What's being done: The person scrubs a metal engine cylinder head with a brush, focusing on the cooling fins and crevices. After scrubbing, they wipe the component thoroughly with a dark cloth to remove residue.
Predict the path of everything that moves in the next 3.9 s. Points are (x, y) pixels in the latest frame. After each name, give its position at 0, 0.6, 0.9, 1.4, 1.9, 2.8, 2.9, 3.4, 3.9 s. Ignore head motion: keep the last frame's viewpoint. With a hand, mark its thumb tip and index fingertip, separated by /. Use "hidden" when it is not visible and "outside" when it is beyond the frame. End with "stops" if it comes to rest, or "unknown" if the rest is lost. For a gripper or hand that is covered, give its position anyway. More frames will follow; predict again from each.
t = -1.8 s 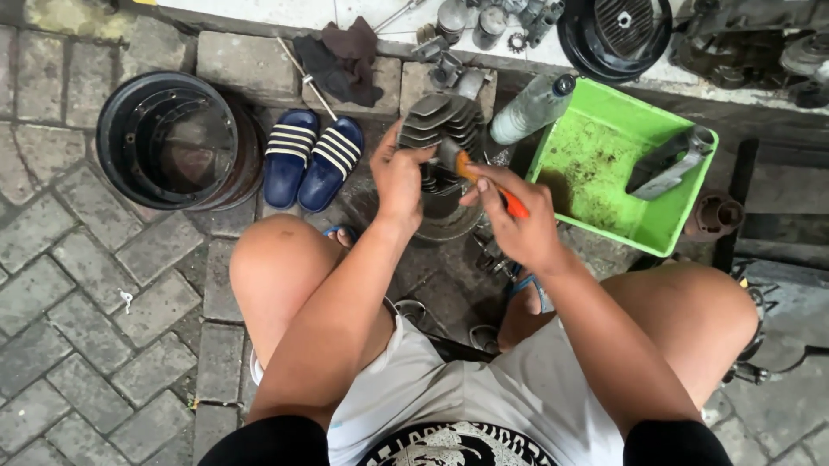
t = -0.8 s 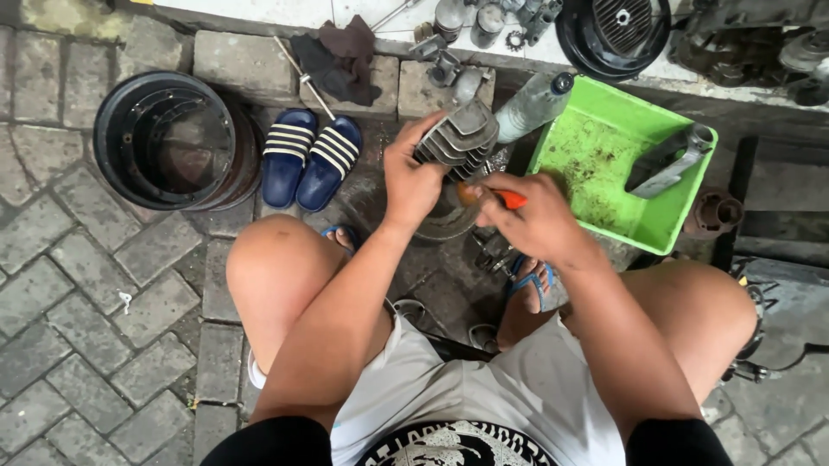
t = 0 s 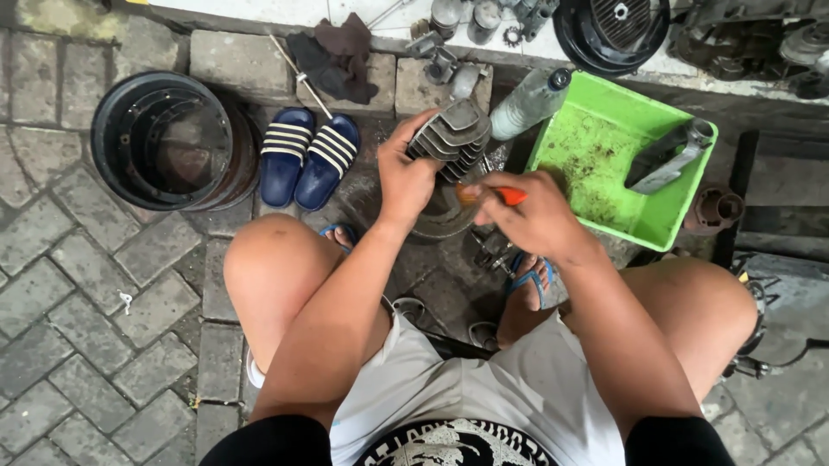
orange-handled brush: (477, 193) (476, 187) (472, 190) (472, 191) (472, 193) (482, 204) (492, 205) (484, 202) (562, 191)
left hand: (443, 159)/(438, 113) (442, 161)/(438, 113) (441, 162)/(437, 113) (439, 160)/(437, 112) (440, 163)/(435, 114) (438, 160)/(434, 110) (438, 161)/(432, 108) (440, 158)/(434, 107) (428, 151)/(416, 104)
right hand: (479, 193)/(467, 197) (479, 189)/(461, 189) (475, 193)/(459, 190) (474, 188)/(459, 193) (473, 191)/(458, 194) (480, 203)/(465, 201) (495, 205)/(481, 207) (485, 203)/(466, 198) (561, 190)/(548, 190)

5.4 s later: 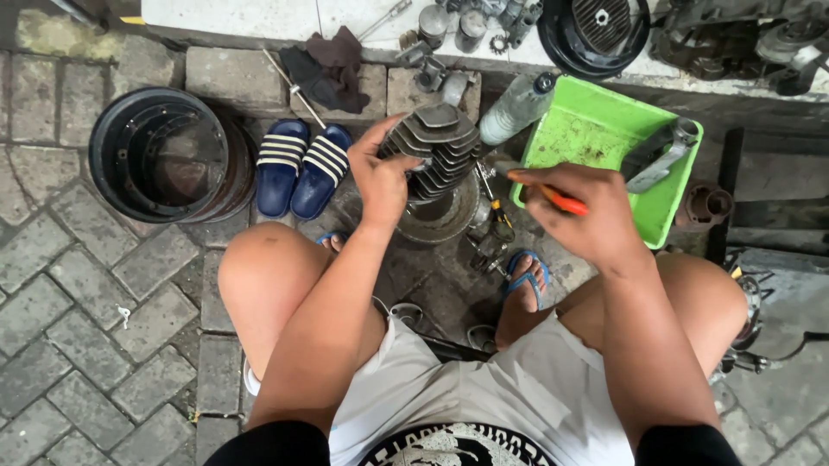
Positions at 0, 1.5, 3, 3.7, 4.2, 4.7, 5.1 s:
finned metal cylinder head: (431, 150) (447, 180) (450, 199) (467, 201) (460, 160) stops
orange-handled brush: (538, 189) (519, 182) (525, 206) (546, 176) (524, 151) (534, 146) (526, 143)
left hand: (423, 161)/(411, 121) (453, 194)/(450, 135) (446, 205)/(435, 163) (458, 207)/(473, 158) (461, 176)/(460, 135) (445, 160)/(445, 125) (451, 167)/(458, 135)
right hand: (529, 189)/(516, 177) (518, 184)/(509, 175) (521, 223)/(501, 217) (553, 170)/(545, 165) (526, 146)/(518, 143) (539, 143)/(528, 138) (531, 140)/(522, 138)

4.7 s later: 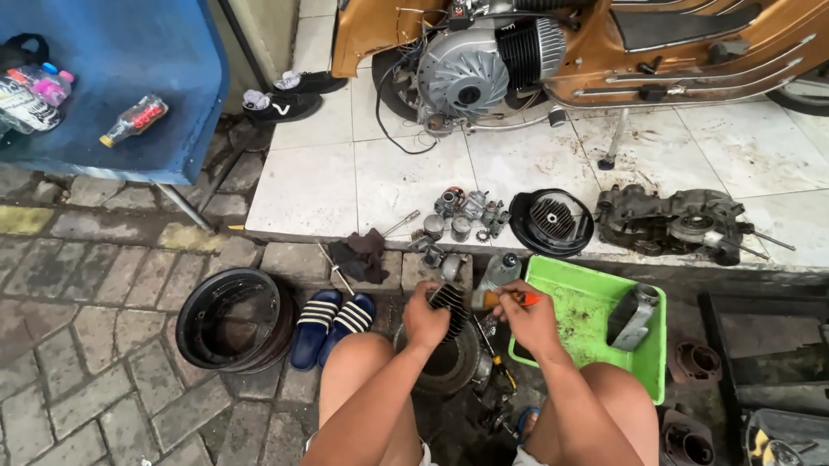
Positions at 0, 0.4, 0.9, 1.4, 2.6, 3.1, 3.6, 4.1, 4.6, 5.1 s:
left hand: (436, 311)/(435, 286) (440, 316)/(445, 293) stops

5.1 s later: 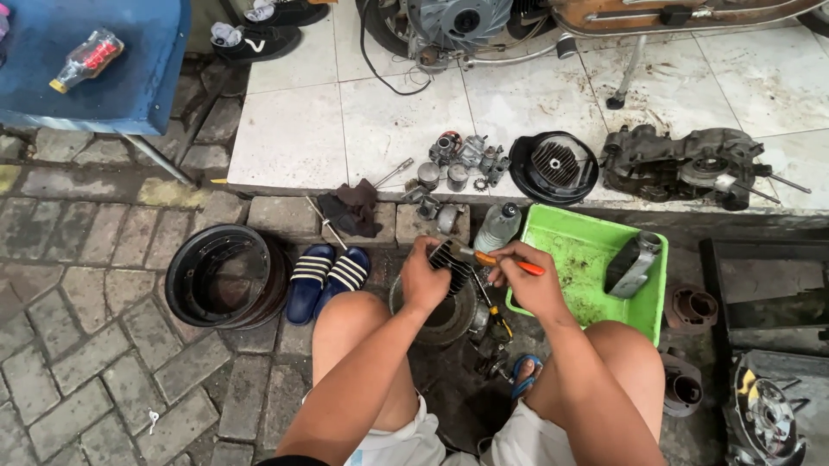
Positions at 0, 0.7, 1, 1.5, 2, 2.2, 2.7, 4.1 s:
finned metal cylinder head: (451, 264) (448, 266) (448, 265) (444, 261) (442, 260) (441, 260) (439, 261) (432, 262)
orange-handled brush: (497, 261) (496, 261) (498, 260) (490, 258) (480, 266) (473, 265) (469, 266) (463, 273)
left hand: (444, 273)/(440, 247) (442, 270)/(437, 244) (443, 272)/(439, 245) (437, 256)/(427, 239) (435, 248)/(423, 234) (438, 248)/(428, 236) (438, 245)/(432, 236) (435, 248)/(421, 234)
right hand: (499, 260)/(486, 256) (498, 257)/(486, 253) (502, 258)/(491, 253) (495, 261)/(483, 252) (490, 263)/(476, 263) (474, 265)/(465, 262) (472, 263)/(463, 262) (468, 274)/(456, 270)

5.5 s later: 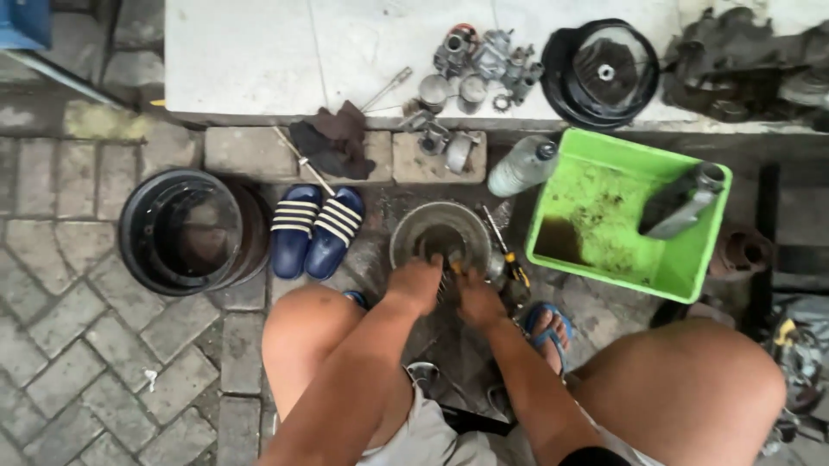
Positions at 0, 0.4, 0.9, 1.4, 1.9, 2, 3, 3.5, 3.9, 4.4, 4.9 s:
finned metal cylinder head: (444, 282) (421, 261) (391, 233) (359, 203) (382, 187) (399, 192) (525, 217) (478, 214) (489, 214) (485, 218) (470, 233)
orange-handled brush: (459, 269) (458, 276) (457, 283) (456, 291) stops
dark cloth: (333, 142) (333, 142) (333, 146) (339, 129) (402, 188) (413, 213) (591, 181) (543, 174) (562, 173) (561, 177) (545, 173)
left hand: (425, 295)/(435, 258) (423, 285)/(428, 260) (447, 292)/(442, 278) (366, 221)/(337, 200) (394, 184)/(386, 171) (403, 187)/(400, 174) (542, 225)/(496, 196) (445, 197)/(428, 197) (476, 229)/(435, 190) (478, 229)/(446, 200) (470, 230)/(417, 193)
right hand: (459, 308)/(459, 275) (451, 300)/(453, 287) (358, 181)/(354, 159) (359, 113)/(361, 94) (421, 222)/(410, 166) (426, 245)/(420, 178) (551, 201)/(522, 208) (515, 200)/(500, 195) (493, 212)/(492, 195) (493, 229)/(506, 198) (497, 228)/(522, 182)

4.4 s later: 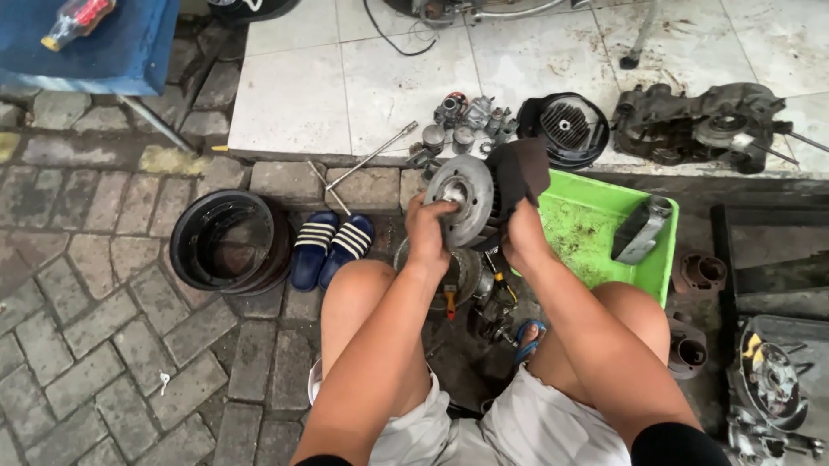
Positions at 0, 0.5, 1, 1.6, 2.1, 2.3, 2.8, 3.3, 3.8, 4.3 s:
finned metal cylinder head: (465, 202) (452, 204) (462, 190) (426, 179) (442, 162) (455, 163) (454, 186) (431, 175) (435, 191) (439, 205)
dark cloth: (521, 173) (510, 173) (512, 173) (530, 169) (411, 218) (429, 208) (455, 197) (507, 166) (431, 191) (461, 180)
left hand: (458, 202)/(436, 189) (451, 199)/(414, 175) (427, 176)/(441, 172) (378, 163)/(399, 157) (389, 168)/(417, 172) (407, 163)/(433, 170) (431, 180)/(448, 187) (402, 153)/(413, 161) (406, 164)/(426, 172) (433, 175)/(446, 177)
right hand: (471, 209)/(482, 192) (475, 211)/(494, 182) (491, 186)/(502, 178) (459, 220)/(476, 159) (425, 244)/(419, 178) (457, 221)/(435, 150) (487, 191)/(484, 151) (514, 159)/(546, 105) (416, 229)/(423, 175) (471, 191)/(485, 140)

